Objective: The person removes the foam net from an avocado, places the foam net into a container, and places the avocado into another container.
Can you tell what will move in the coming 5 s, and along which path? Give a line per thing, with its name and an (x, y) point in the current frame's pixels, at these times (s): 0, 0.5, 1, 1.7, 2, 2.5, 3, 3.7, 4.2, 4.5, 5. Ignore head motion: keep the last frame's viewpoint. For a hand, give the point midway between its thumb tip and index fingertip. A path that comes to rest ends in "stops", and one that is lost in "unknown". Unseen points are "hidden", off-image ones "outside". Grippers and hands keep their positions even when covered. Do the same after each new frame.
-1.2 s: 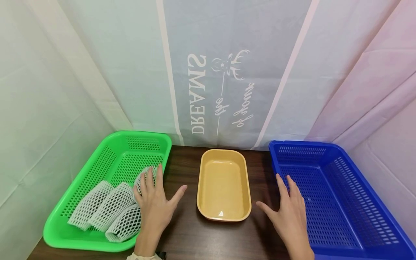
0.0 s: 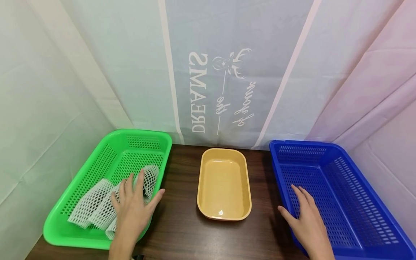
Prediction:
white foam net: (112, 230) (112, 230) (112, 230) (112, 230) (112, 230) (112, 230) (138, 214) (140, 210) (140, 210) (140, 208) (139, 205)
dark green avocado: (133, 216) (133, 216) (133, 216) (133, 216) (133, 216) (133, 216) (137, 214) (139, 211) (139, 211) (138, 209) (137, 207)
left hand: (154, 181) (144, 182) (140, 190) (138, 200) (142, 203) (141, 211) (139, 216) (142, 216) (142, 217) (141, 215) (139, 213)

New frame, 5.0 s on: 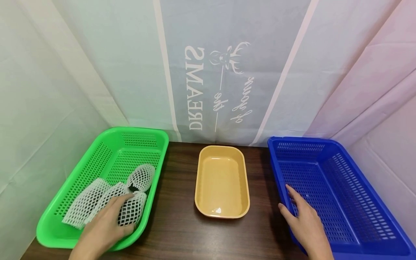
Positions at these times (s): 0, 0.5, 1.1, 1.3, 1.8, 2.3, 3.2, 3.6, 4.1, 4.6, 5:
white foam net: (131, 210) (130, 209) (137, 205) (145, 206) (166, 213) (187, 228) (211, 243) (214, 242) stops
dark green avocado: (129, 212) (129, 211) (134, 207) (143, 208) (164, 215) (185, 229) (209, 244) (212, 243) stops
left hand: (135, 212) (137, 211) (140, 205) (148, 209) (167, 216) (189, 233) (212, 248) (216, 247) (214, 245) (205, 242) (203, 242)
right hand: (287, 195) (288, 199) (290, 202) (290, 203) (286, 206) (282, 210) (253, 229) (249, 230) (251, 231) (248, 234) (242, 234)

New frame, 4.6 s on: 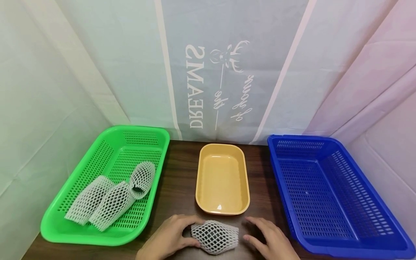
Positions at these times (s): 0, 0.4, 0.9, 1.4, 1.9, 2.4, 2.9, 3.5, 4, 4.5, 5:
white foam net: (214, 237) (214, 237) (214, 237) (214, 235) (214, 235) (215, 235) (215, 234) (218, 234) (216, 233) (219, 229) (212, 218)
dark green avocado: (213, 237) (213, 237) (214, 237) (215, 235) (215, 235) (217, 235) (221, 234) (225, 233) (230, 231) (240, 227) (262, 211)
left hand: (206, 238) (203, 238) (202, 239) (201, 239) (200, 237) (200, 236) (200, 238) (200, 238) (197, 237) (199, 233) (193, 221)
right hand: (247, 230) (242, 230) (238, 233) (237, 233) (236, 237) (230, 237) (229, 236) (235, 236) (236, 235) (247, 232) (272, 218)

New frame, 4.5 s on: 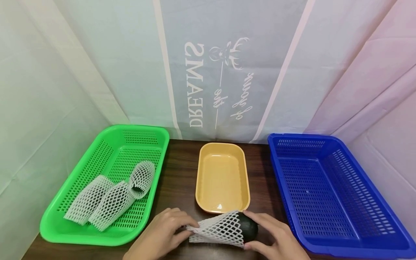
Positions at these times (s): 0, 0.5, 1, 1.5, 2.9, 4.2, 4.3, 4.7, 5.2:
white foam net: (219, 229) (212, 218) (210, 204) (214, 188) (222, 174) (222, 160) (222, 160) (223, 161) (221, 171)
dark green avocado: (240, 227) (262, 211) (291, 195) (304, 191) (303, 205) (302, 206) (303, 207) (304, 208) (301, 206)
left hand: (199, 233) (193, 221) (193, 207) (198, 192) (211, 170) (214, 158) stops
right hand: (247, 232) (272, 217) (302, 203) (315, 197) (309, 205) (308, 206) (309, 206) (309, 204) (306, 201)

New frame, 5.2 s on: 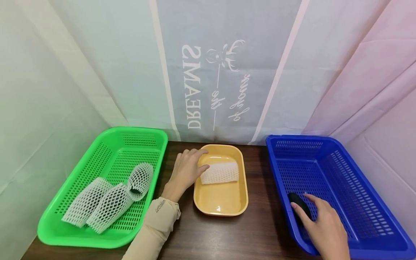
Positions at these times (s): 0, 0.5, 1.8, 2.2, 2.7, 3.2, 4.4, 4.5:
left hand: (211, 160) (207, 161) (169, 165) (158, 163) (151, 166) (150, 173) (152, 182) (152, 182)
right hand: (304, 202) (295, 205) (289, 211) stops

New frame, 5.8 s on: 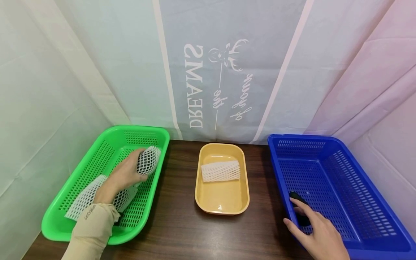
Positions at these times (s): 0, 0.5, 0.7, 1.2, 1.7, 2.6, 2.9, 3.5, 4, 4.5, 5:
avocado in white foam net: (148, 161) (149, 159) (153, 159) (165, 163) (174, 172) (191, 198) (198, 209) (214, 235) stops
left hand: (146, 163) (148, 161) (151, 161) (163, 166) (173, 175) (191, 202) (198, 212) (216, 239) (218, 243) (217, 243) (221, 244)

